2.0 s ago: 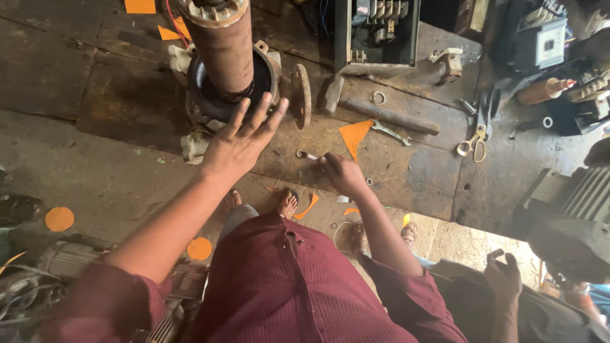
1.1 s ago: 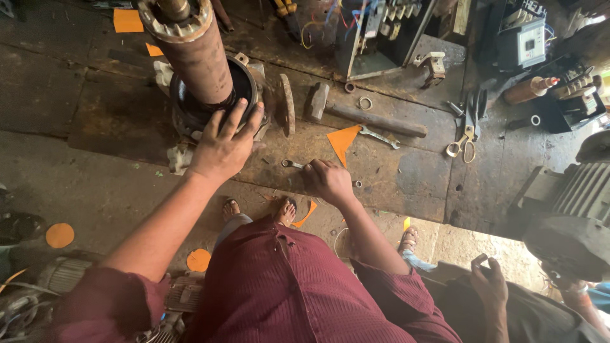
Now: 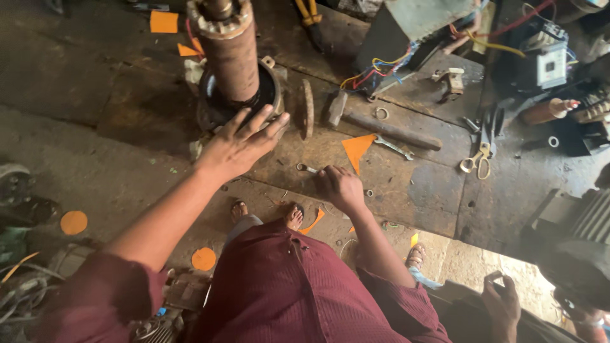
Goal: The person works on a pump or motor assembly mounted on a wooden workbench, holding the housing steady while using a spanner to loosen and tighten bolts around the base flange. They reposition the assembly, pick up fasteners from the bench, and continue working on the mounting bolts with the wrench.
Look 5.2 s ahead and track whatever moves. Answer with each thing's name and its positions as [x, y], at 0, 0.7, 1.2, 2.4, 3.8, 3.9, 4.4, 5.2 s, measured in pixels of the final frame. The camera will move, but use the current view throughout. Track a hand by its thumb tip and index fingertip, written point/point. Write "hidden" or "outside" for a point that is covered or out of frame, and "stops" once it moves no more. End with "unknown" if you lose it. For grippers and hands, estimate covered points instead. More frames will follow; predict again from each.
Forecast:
pump housing with upright rotor shaft: [238, 81] [241, 85] [244, 83] [237, 87] [223, 86] [223, 86] [223, 86] [211, 81]
long double-ended ring spanner: [335, 180] [334, 180] [333, 180] [271, 182] [222, 185] [212, 176] [285, 132] [222, 185]
left hand: [258, 143]/[279, 125] [260, 142]/[273, 131] [269, 138]/[278, 124] [222, 156]/[216, 147] [144, 168]/[140, 162] [145, 167]/[139, 161] [152, 171]/[148, 163] [220, 151]/[234, 138]
right hand: [320, 173]/[326, 176] [321, 172]/[327, 177] [320, 172]/[326, 175] [271, 164]/[270, 166] [236, 153]/[235, 156] [230, 149]/[228, 149] [265, 128]/[268, 124] [239, 158]/[240, 159]

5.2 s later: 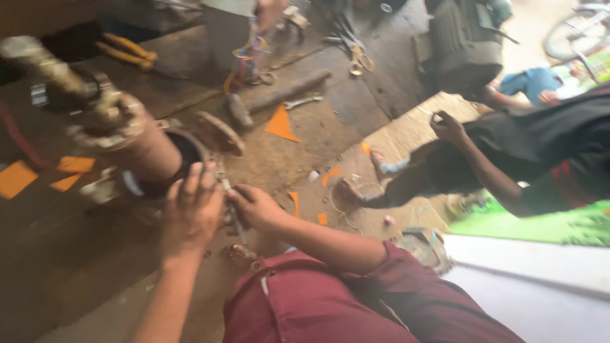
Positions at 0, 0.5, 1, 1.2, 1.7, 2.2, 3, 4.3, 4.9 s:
pump housing with upright rotor shaft: [154, 160] [154, 163] [156, 161] [158, 161] [155, 159] [160, 159] [165, 157] [172, 144] [173, 147]
long double-ended ring spanner: [238, 224] [228, 236] [248, 221] [256, 209] [255, 157] [238, 231] [293, 175] [293, 162] [306, 160]
left hand: [217, 200]/[217, 181] [214, 192]/[215, 184] [213, 190]/[214, 178] [214, 194]/[215, 181] [217, 192]/[218, 179] [216, 191]/[214, 178] [220, 181]/[215, 160] [235, 161]/[226, 142] [136, 257]/[123, 266]
right hand: [231, 194]/[229, 196] [219, 203]/[220, 203] [224, 201]/[221, 194] [229, 197]/[234, 205] [239, 164]/[244, 158] [226, 197]/[220, 201] [278, 171]/[280, 177] [280, 164]/[282, 164] [289, 159]/[290, 165]

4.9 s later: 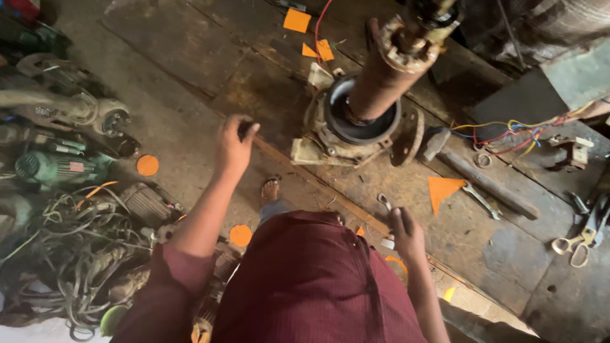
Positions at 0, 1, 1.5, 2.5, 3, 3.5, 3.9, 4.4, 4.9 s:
pump housing with upright rotor shaft: [367, 100] [367, 100] [348, 111] [361, 109] [362, 112] [361, 113] [362, 113] [362, 109] [361, 108]
long double-ended ring spanner: [404, 232] [317, 201] [342, 196] [378, 197] [346, 201] [346, 203] [405, 183] [381, 204] [357, 207]
left hand: [258, 125]/[248, 119] [232, 27]/[229, 3] [278, 110]/[308, 63] [303, 144]/[283, 113] [314, 97]/[308, 98] [316, 96]/[311, 99] [314, 102]/[313, 98] [316, 98]/[311, 96] [304, 112]/[300, 99]
right hand: [397, 213]/[390, 217] [323, 183]/[323, 183] [351, 176]/[366, 175] [385, 173]/[377, 178] [363, 179]/[357, 181] [360, 172]/[354, 183] [376, 178]/[386, 177] [381, 180]/[370, 189] [371, 175]/[361, 180]

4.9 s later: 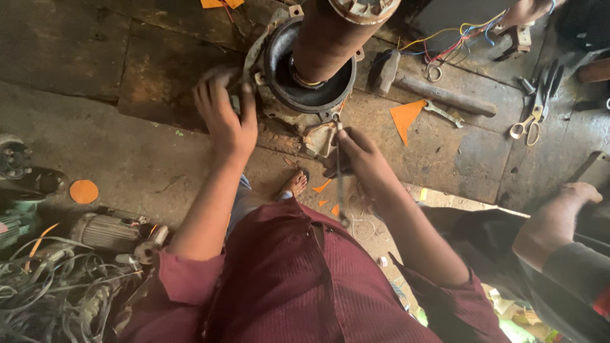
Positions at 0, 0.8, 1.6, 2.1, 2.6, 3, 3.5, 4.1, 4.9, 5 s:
pump housing with upright rotor shaft: [312, 62] [310, 62] [308, 64] [303, 52] [308, 57] [299, 62] [294, 61] [294, 59] [299, 63] [303, 63]
long double-ended ring spanner: [340, 170] [382, 145] [378, 160] [378, 162] [372, 156] [370, 158] [367, 157] [366, 155] [375, 157] [373, 155]
left hand: [246, 87]/[235, 72] [339, 120]/[352, 90] [348, 123]/[355, 93] [341, 128]/[347, 106] [334, 123]/[344, 100] [336, 123]/[353, 102] [328, 128]/[347, 108] [327, 127]/[345, 107] [336, 127]/[348, 103] [335, 130]/[346, 107]
right hand: [345, 133]/[334, 139] [368, 130]/[369, 135] [359, 144]/[362, 146] [360, 146]/[364, 149] [355, 136]/[357, 138] [354, 130]/[356, 134] [353, 125]/[356, 134] [354, 126]/[357, 134] [361, 133]/[364, 134] [360, 133]/[361, 135]

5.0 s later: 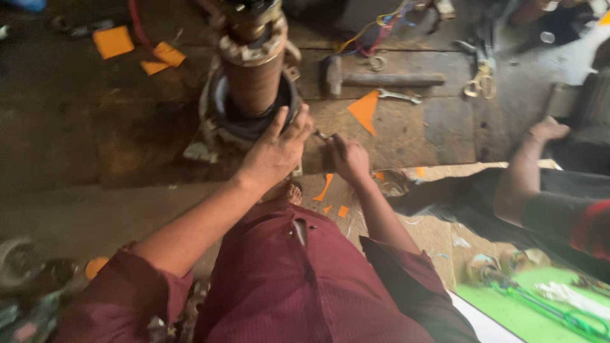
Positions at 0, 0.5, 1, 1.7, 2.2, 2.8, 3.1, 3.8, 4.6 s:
long double-ended ring spanner: [345, 152] [343, 179] [268, 205] [248, 206] [258, 207] [304, 165] [299, 163] [236, 210] [307, 170]
left hand: [299, 143]/[302, 119] [132, 160]/[117, 165] [60, 109]/[44, 106] [211, 160]/[176, 100] [205, 161]/[187, 98] stops
right hand: [327, 137]/[329, 138] [337, 159]/[332, 166] [265, 171]/[262, 176] [238, 207]/[250, 205] [250, 216]/[259, 209] [290, 179]/[292, 158] [285, 163]/[290, 157] [250, 184]/[250, 185] [290, 179]/[292, 170]

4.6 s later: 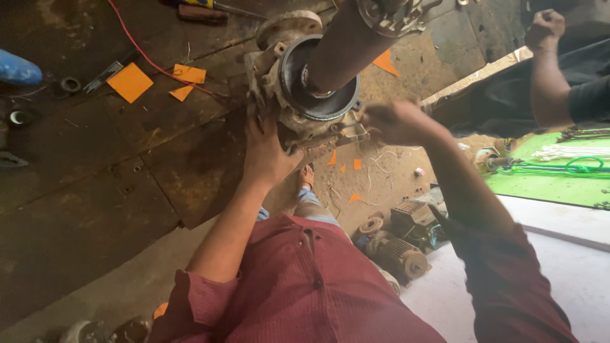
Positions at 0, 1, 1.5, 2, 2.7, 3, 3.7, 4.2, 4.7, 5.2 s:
long double-ended ring spanner: [384, 121] [333, 171] [397, 122] [333, 182] [355, 172] [361, 167] [367, 158] [388, 90] [390, 124] [389, 146]
left hand: [299, 146]/[269, 96] [325, 137]/[332, 127] [335, 134]/[351, 120] [331, 139]/[342, 127] [334, 134]/[343, 122] [338, 130]/[348, 118] [340, 127]/[343, 120] [341, 131]/[341, 121] [332, 134]/[342, 116] [327, 137]/[347, 116]
right hand: [372, 135]/[366, 128] [335, 150]/[330, 147] [381, 125]/[384, 124] [340, 151]/[328, 150] [346, 145]/[334, 146] [355, 144]/[344, 153] [365, 147]/[354, 149] [373, 99]/[373, 102] [376, 120]/[383, 128] [382, 139]/[380, 137]

